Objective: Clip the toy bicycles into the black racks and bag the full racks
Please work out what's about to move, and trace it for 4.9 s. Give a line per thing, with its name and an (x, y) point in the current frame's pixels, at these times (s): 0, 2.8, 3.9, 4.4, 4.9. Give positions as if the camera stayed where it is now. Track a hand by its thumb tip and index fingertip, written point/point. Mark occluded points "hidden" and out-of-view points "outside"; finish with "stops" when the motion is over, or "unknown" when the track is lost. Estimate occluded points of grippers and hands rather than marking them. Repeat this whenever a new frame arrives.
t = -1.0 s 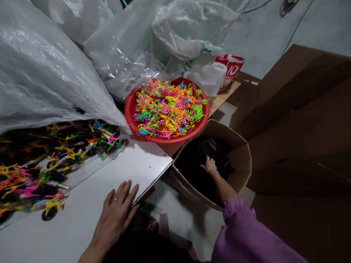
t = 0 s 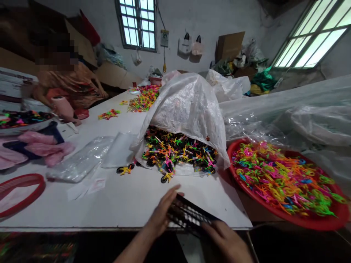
black slotted plastic rack: (189, 216) (149, 203) (176, 199) (170, 208) (164, 211)
yellow toy bicycle with blue handlebars: hidden (171, 187) (148, 184) (134, 192) (134, 192)
yellow toy bicycle with pink handlebars: (167, 176) (167, 176) (167, 176) (167, 176) (155, 180)
left hand: (175, 193)/(179, 188) (117, 189)/(121, 154) (154, 224)/(157, 214) (146, 224)/(154, 215) (141, 235)/(149, 224)

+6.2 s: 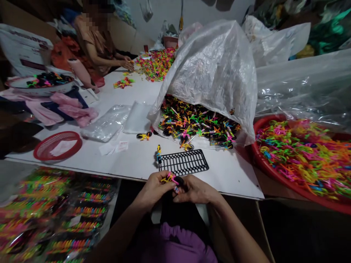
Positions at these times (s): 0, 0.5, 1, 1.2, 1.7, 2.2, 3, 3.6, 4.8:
black slotted plastic rack: (183, 162) (183, 162) (181, 162) (180, 166) (181, 167) (182, 170) (183, 171) (179, 174) (172, 161)
yellow toy bicycle with blue handlebars: (159, 153) (159, 153) (159, 153) (159, 153) (159, 150) (158, 154) (148, 150) stops
yellow toy bicycle with pink handlebars: (172, 180) (170, 170) (159, 170) (156, 170) hidden hidden (163, 174) (163, 174) (147, 165)
yellow toy bicycle with black wheels: (186, 146) (186, 146) (186, 146) (185, 144) (178, 151) (165, 155) (152, 150) stops
pink toy bicycle with yellow handlebars: hidden hidden hidden hidden hidden hidden (188, 129) (175, 141) (166, 165)
left hand: (178, 183)/(179, 182) (160, 180)/(164, 169) (157, 175)/(160, 170) (158, 174)/(156, 175) (159, 159)/(154, 142) (156, 164)/(161, 150) (167, 162)/(169, 164) (161, 167)/(164, 166) (150, 168)/(146, 161)
right hand: (176, 204)/(180, 197) (165, 175)/(163, 174) (168, 168)/(166, 168) (192, 141)/(190, 141) (172, 158)/(175, 158) (166, 161)/(164, 159) (185, 134)/(184, 130) (174, 141)/(170, 137) (164, 170)/(164, 170)

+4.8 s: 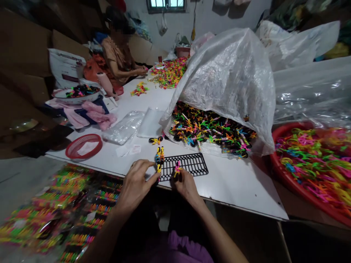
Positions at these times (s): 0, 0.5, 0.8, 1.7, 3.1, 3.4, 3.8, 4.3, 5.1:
black slotted plastic rack: (183, 167) (181, 164) (180, 165) (183, 167) (186, 166) (184, 166) (187, 173) (181, 165) (181, 165)
pink toy bicycle with yellow handlebars: (177, 170) (164, 171) (157, 166) (166, 170) stops
orange toy bicycle with pink handlebars: hidden hidden hidden (178, 127) (171, 156) (167, 150) (163, 148) stops
blue toy bicycle with green handlebars: hidden hidden hidden hidden hidden hidden (180, 129) (177, 141) (167, 157)
left hand: (161, 172)/(158, 164) (165, 180)/(167, 173) (161, 178)/(166, 176) (167, 161)/(168, 163) (167, 160)/(171, 156) (167, 160)/(169, 159) (170, 167)/(172, 166) (171, 144)/(167, 134) (177, 164)/(179, 150)
right hand: (174, 176)/(174, 175) (169, 182)/(165, 176) (166, 180)/(164, 180) (183, 129)/(181, 128) (173, 166)/(169, 161) (170, 165)/(167, 163) (182, 128)/(185, 130) (178, 154)/(180, 153) (170, 180)/(178, 178)

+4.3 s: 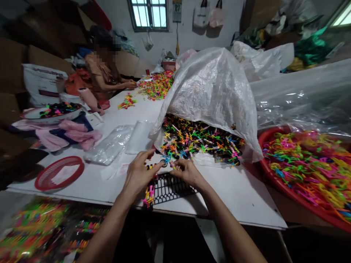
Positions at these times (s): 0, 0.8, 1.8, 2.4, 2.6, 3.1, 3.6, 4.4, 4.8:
blue toy bicycle with green handlebars: (167, 159) hidden hidden (162, 186) hidden (147, 223) (149, 205) (152, 192) (152, 192)
left hand: (162, 163)/(157, 152) (169, 188)/(170, 171) (169, 182)/(168, 173) (170, 181)/(166, 168) (171, 187)/(169, 173) (155, 183)/(154, 164) (155, 204)/(157, 196) (153, 205)/(158, 200) (149, 198)/(155, 195)
right hand: (170, 173)/(172, 170) (162, 209)/(171, 204) (168, 196)/(169, 194) (178, 183)/(178, 177) (167, 208)/(171, 211) (163, 197)/(166, 195) (164, 204)/(158, 199) (175, 158)/(177, 156) (185, 153)/(186, 153)

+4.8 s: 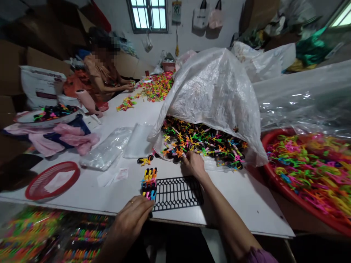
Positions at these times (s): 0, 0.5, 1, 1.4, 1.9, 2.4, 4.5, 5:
black slotted plastic rack: (173, 194) (175, 202) (175, 202) (175, 202) (179, 204) (177, 206) (172, 192) (172, 190)
orange toy bicycle with green handlebars: (182, 155) (182, 162) (171, 176) (177, 176) (165, 186) (158, 178) stops
orange toy bicycle with yellow handlebars: hidden hidden hidden hidden (167, 156) (170, 156) (162, 201) (157, 200)
left hand: (149, 208)/(155, 203) (153, 194)/(154, 184) (177, 182)/(177, 169) (161, 171)/(161, 162) (164, 190)/(167, 181) (163, 195)/(166, 195) unknown
right hand: (187, 156)/(188, 156) (184, 163)/(186, 166) (172, 194)/(176, 195) (172, 186)/(172, 186) (169, 190)/(165, 187) (174, 162)/(174, 158) (166, 206)/(162, 206) (161, 206)/(157, 202)

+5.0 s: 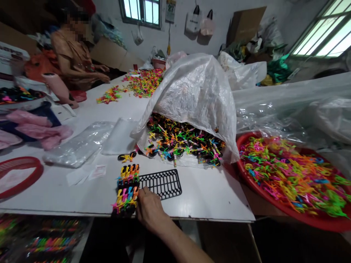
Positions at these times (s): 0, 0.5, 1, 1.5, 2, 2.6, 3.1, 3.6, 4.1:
black slotted plastic rack: (152, 187) (149, 189) (152, 190) (152, 191) (153, 196) (155, 195) (155, 192) (155, 196) (149, 188)
green toy bicycle with black wheels: hidden hidden hidden (198, 152) (194, 178) (151, 179) (141, 171) (136, 170) (136, 170)
orange toy bicycle with black wheels: hidden hidden hidden hidden (151, 152) (151, 152) (151, 152) (150, 153) (153, 166)
right hand: (139, 204)/(136, 199) (155, 188)/(152, 183) (180, 159)/(182, 160) (197, 149)/(197, 148) (195, 181)/(197, 182) (148, 182)/(147, 181) (147, 185)/(143, 182) (156, 147)/(154, 148) (159, 171)/(159, 169)

